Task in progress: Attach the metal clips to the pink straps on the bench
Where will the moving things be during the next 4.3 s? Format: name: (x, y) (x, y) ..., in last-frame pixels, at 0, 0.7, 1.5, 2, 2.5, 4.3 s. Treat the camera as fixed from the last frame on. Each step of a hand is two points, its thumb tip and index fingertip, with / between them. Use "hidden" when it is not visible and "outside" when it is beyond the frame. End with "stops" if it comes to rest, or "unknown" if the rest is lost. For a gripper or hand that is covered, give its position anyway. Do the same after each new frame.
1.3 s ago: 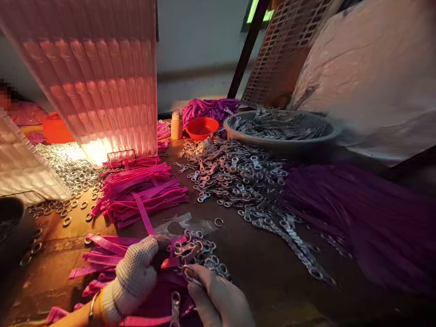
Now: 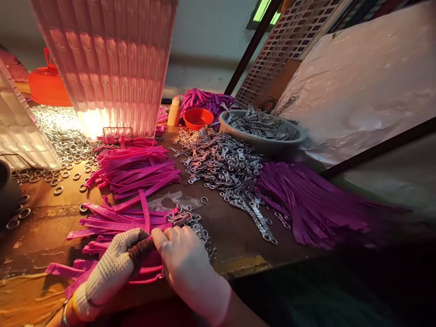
pink strap: (146, 216) (137, 218) (131, 224) (143, 237) hidden hidden
metal clip with ring: (164, 240) (154, 246) (162, 253) (181, 253) hidden hidden
left hand: (152, 241)/(146, 254) (150, 252)/(156, 257) (149, 260)/(150, 270) unknown
right hand: (168, 244)/(155, 235) (166, 249)/(155, 245) (161, 258)/(163, 255) (165, 265)/(181, 259) (205, 200)/(202, 195) (184, 149)/(183, 151)

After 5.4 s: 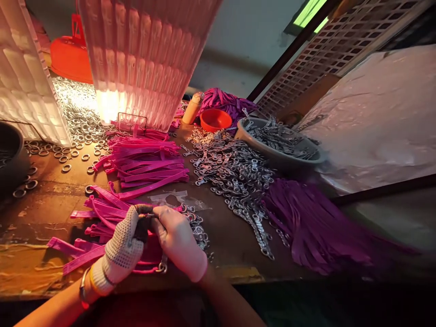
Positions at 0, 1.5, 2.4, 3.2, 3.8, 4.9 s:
metal clip with ring: (151, 215) (162, 225) (166, 212) (189, 207) hidden hidden
pink strap: hidden hidden (161, 213) (127, 238) hidden hidden
right hand: (151, 218)/(146, 219) (165, 227)/(157, 215) (169, 218)/(166, 206) (186, 206)/(190, 203) (199, 178)/(194, 175) (172, 212)/(166, 201)

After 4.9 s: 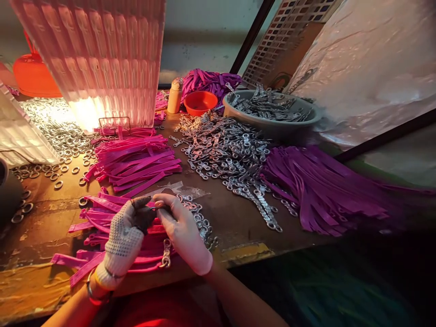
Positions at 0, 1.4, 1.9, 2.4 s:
metal clip with ring: (157, 204) (180, 210) (165, 198) (157, 206)
pink strap: hidden (163, 172) (158, 193) (151, 206)
left hand: (154, 212)/(148, 199) (163, 186)/(163, 182) (161, 194)/(159, 202) (155, 214)/(154, 220)
right hand: (159, 209)/(152, 200) (183, 214)/(177, 208) (169, 199)/(162, 193) (162, 210)/(156, 201)

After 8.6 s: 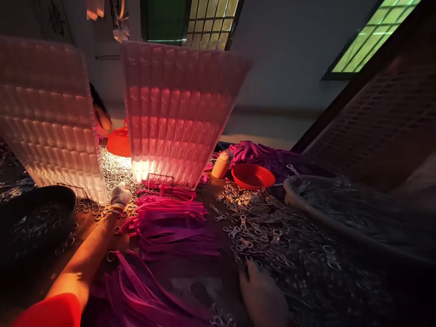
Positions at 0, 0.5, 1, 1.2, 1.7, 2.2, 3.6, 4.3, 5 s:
handful of metal rings: hidden hidden (108, 231) (110, 246) (103, 244) (97, 242) hidden outside outside
metal clip with ring: hidden hidden hidden hidden (111, 217) (106, 225) (199, 290) (197, 310) (191, 312)
pink strap: hidden hidden hidden hidden hidden hidden (194, 215) (185, 278) (185, 271)
right hand: (243, 268)/(245, 269) (242, 278)/(234, 273) (199, 264)/(197, 258) (141, 242)/(140, 232) (109, 225)/(110, 218) (107, 229)/(105, 221) (180, 307)/(184, 307) (207, 325)/(198, 312) outside/(197, 313)

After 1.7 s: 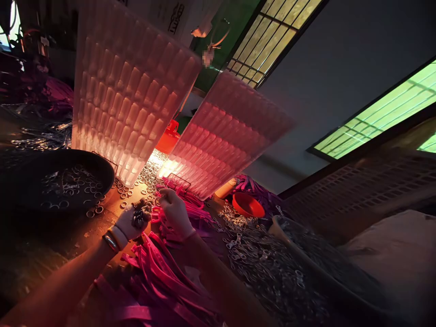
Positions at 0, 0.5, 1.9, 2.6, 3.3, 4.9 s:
handful of metal rings: (141, 216) (133, 212) hidden (218, 290) (211, 299) (209, 284)
metal clip with ring: (159, 194) (150, 200) (218, 274) (233, 284) (219, 287) hidden
pink strap: hidden hidden (214, 216) (227, 259) (218, 256) hidden
left hand: (145, 202)/(147, 205) (142, 201)/(144, 203) (249, 233)/(242, 230) (237, 281)/(222, 287) (229, 295)/(217, 303) (215, 268)/(219, 265)
right hand: (159, 200)/(156, 195) (153, 204)/(148, 197) (204, 283)/(205, 284) (241, 295)/(233, 285) (226, 299)/(221, 289) (231, 282)/(226, 263)

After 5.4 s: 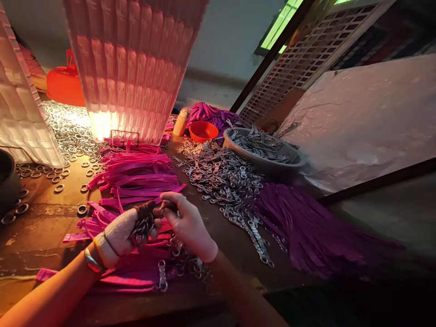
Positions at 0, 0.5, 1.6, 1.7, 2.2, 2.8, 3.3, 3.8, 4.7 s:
handful of metal rings: (142, 227) hidden (164, 210) (166, 206) (169, 196) (162, 218) (161, 223) (160, 214) (151, 219)
metal clip with ring: (163, 205) (167, 217) (175, 203) (182, 197) (189, 185) (180, 209) (177, 216) (181, 218) hidden
pink strap: hidden hidden hidden hidden hidden (175, 205) (174, 218) (174, 216) hidden
right hand: (164, 208)/(160, 198) (173, 215)/(163, 212) (177, 205)/(173, 208) (185, 190)/(180, 196) (193, 183)/(185, 186) (184, 212)/(177, 211) (177, 222)/(174, 207) (174, 219)/(183, 219) (160, 206)/(156, 196)

